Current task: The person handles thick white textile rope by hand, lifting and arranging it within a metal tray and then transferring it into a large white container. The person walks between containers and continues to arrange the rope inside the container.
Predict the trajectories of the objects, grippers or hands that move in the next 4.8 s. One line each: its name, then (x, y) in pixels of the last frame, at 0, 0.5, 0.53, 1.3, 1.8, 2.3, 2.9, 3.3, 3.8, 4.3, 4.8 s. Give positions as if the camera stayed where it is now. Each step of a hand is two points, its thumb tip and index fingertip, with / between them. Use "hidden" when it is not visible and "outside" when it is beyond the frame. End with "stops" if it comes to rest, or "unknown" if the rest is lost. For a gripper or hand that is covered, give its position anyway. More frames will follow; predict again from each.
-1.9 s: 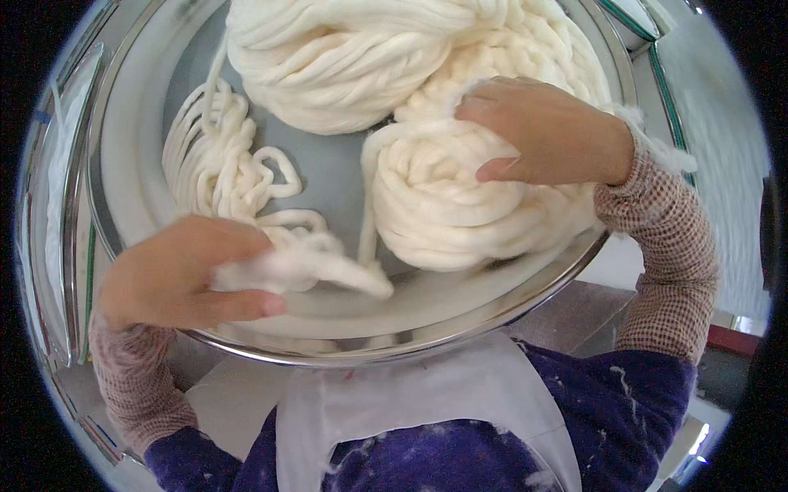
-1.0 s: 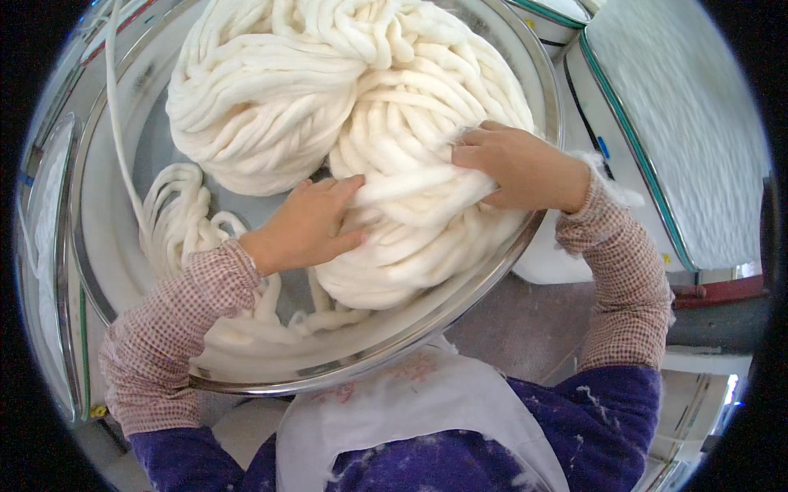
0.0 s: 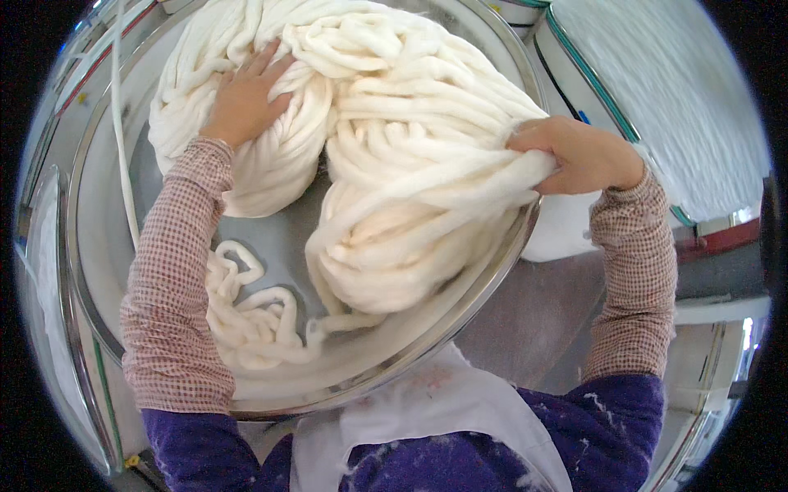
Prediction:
thick cream textile rope: (345, 148) (335, 151) (334, 151) (342, 170) (349, 191) (324, 161) (349, 153) (337, 162) (357, 153) (341, 151) (331, 151)
left hand: (281, 98)/(290, 55) (266, 107)/(254, 59) (274, 109)/(257, 58) (262, 141)/(266, 74) (279, 197)/(281, 137) (323, 317)/(313, 290) (101, 341)/(93, 335) (41, 327)/(42, 334) (352, 354)/(283, 207) (143, 272)/(129, 228) (73, 234)/(92, 202)
right hand: (530, 195)/(506, 161) (506, 181)/(466, 116) (486, 177)/(446, 108) (535, 176)/(508, 150) (571, 136)/(533, 89) (559, 143)/(517, 80) (512, 241)/(474, 223) (535, 152)/(492, 98) (439, 292)/(386, 236) (502, 148)/(463, 51) (443, 14)/(414, 16)

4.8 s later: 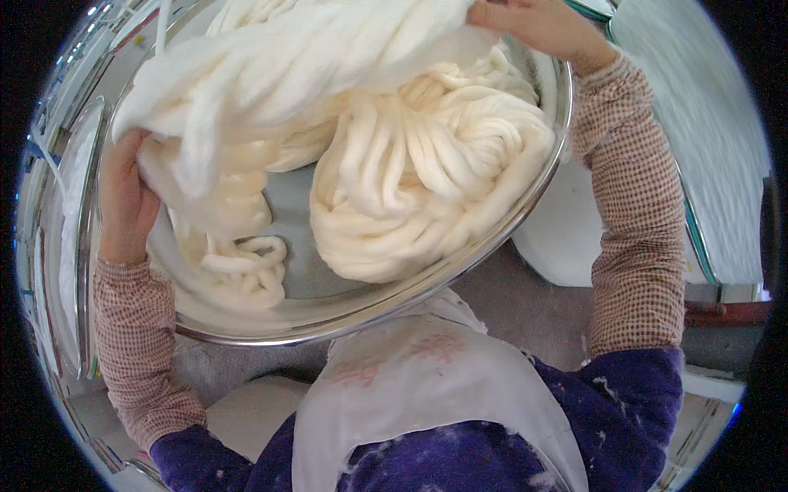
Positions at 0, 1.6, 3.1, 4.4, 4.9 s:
thick cream textile rope: (345, 117) (314, 52) (303, 101) (287, 128) (324, 136)
left hand: (135, 132)/(156, 113) (94, 198)/(89, 181) (208, 35)/(218, 8) (149, 304)/(167, 307) (135, 270)/(141, 273)
right hand: (458, 19)/(439, 18) (128, 243)/(130, 210) (267, 29)/(273, 15) (507, 114)/(515, 96) (466, 153)/(458, 126)

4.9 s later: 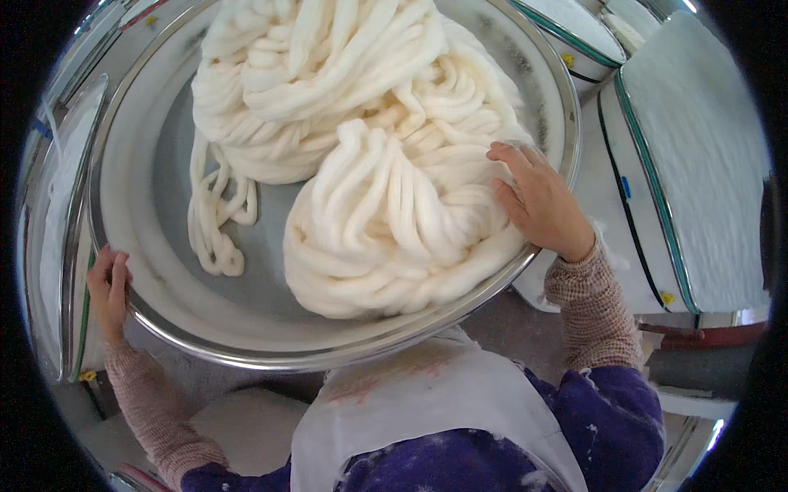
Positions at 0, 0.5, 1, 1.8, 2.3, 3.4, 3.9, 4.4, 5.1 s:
thick cream textile rope: (363, 141) (362, 168) (369, 178) (379, 175) (399, 156) (426, 132) (425, 114) (415, 114) (429, 105)
large white can with yellow band: (332, 172) (331, 175) (331, 175) (331, 175) (331, 175) (331, 175) (331, 175) (331, 175) (345, 156)
left hand: (117, 255)/(123, 259) (194, 218)/(200, 202) (322, 221)/(310, 223) (216, 236)/(223, 222) (327, 315)/(301, 298) (445, 122)/(436, 113) (525, 125)/(502, 108) (496, 131)/(484, 136) (491, 213)/(493, 169)
right hand: (501, 183)/(496, 156) (429, 255)/(417, 226) (355, 60)/(366, 76) (437, 43)/(410, 34) outside (478, 34)/(464, 41) (426, 37)/(412, 41) (421, 24)/(406, 0) (515, 48)/(525, 65)

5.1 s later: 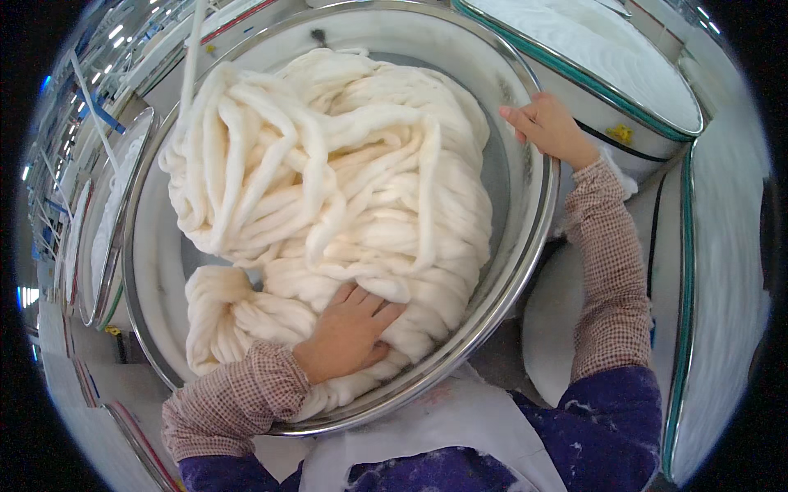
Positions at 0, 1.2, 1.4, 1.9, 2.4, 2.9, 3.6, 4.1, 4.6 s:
thick cream textile rope: (332, 215) (376, 248) (376, 248) (376, 248) (376, 248) (385, 228) (374, 249) (371, 212) (361, 196)
large white can with yellow band: (342, 215) (386, 221) (385, 222) (372, 220) (375, 216) (382, 221) (404, 262) (396, 232) (378, 201)
left hand: (381, 353)/(403, 304) (312, 366)/(323, 339) (329, 382)/(322, 365) (327, 361)/(317, 374) (292, 361)/(293, 376) (267, 334)/(280, 366) (265, 330)/(267, 359) (268, 332)/(268, 359) (270, 329)/(273, 351)
right hand: (500, 115)/(526, 138) (510, 316)/(524, 309) (511, 363)/(502, 339) (388, 225)/(387, 197) (448, 141)/(449, 115) (490, 131)/(502, 128) (479, 233)/(474, 221) (448, 238)/(429, 217) (477, 244)/(466, 232)

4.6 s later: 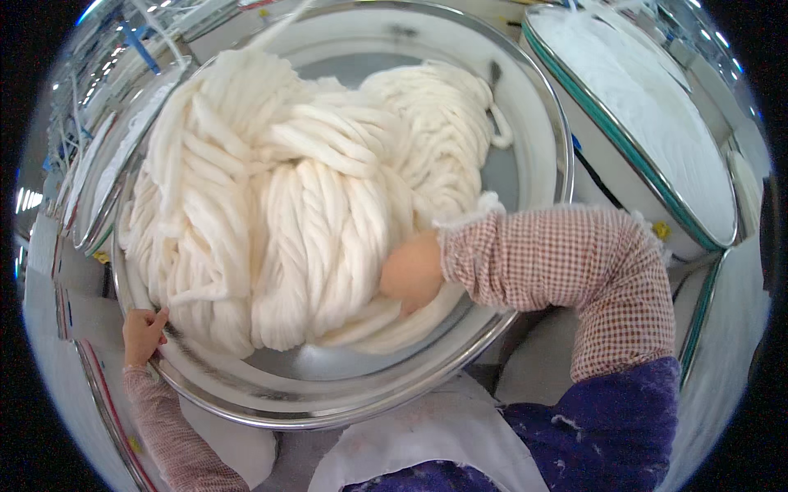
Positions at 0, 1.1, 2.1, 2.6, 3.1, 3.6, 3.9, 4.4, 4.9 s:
thick cream textile rope: (308, 203) (256, 222) stops
large white can with yellow band: (339, 215) (337, 192) (311, 212) (335, 223) outside stops
left hand: (163, 311)/(161, 333) (158, 285)/(161, 318) (153, 264)/(158, 284) (143, 322)/(153, 321) unknown
right hand: (406, 314)/(402, 291) (410, 229)/(419, 221) (567, 217)/(557, 203) (422, 482)/(435, 469) outside outside outside outside outside

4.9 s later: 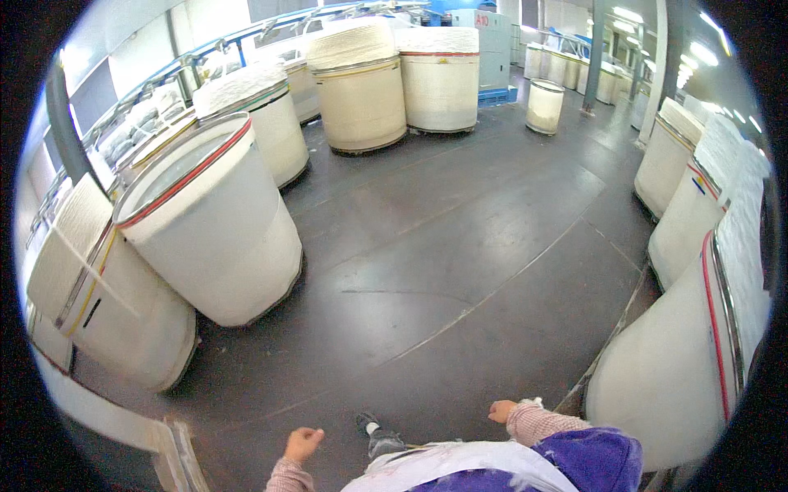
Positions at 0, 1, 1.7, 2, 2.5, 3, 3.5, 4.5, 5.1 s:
empty white can with red band: (215, 221) (214, 218) (214, 226) (207, 251) (212, 323) (218, 403) outside hidden hidden
left hand: (321, 433)/(315, 435) (216, 160)/(200, 171) (207, 180)/(197, 200) (163, 242)/(162, 264) (143, 405)/(136, 433) (310, 472)/outside unknown
right hand: (488, 418)/(492, 415) (407, 265)/(411, 267) (351, 212)/(350, 210) (316, 133)/(317, 128) (282, 144)/(270, 142) (230, 183)/(223, 201) outside unknown

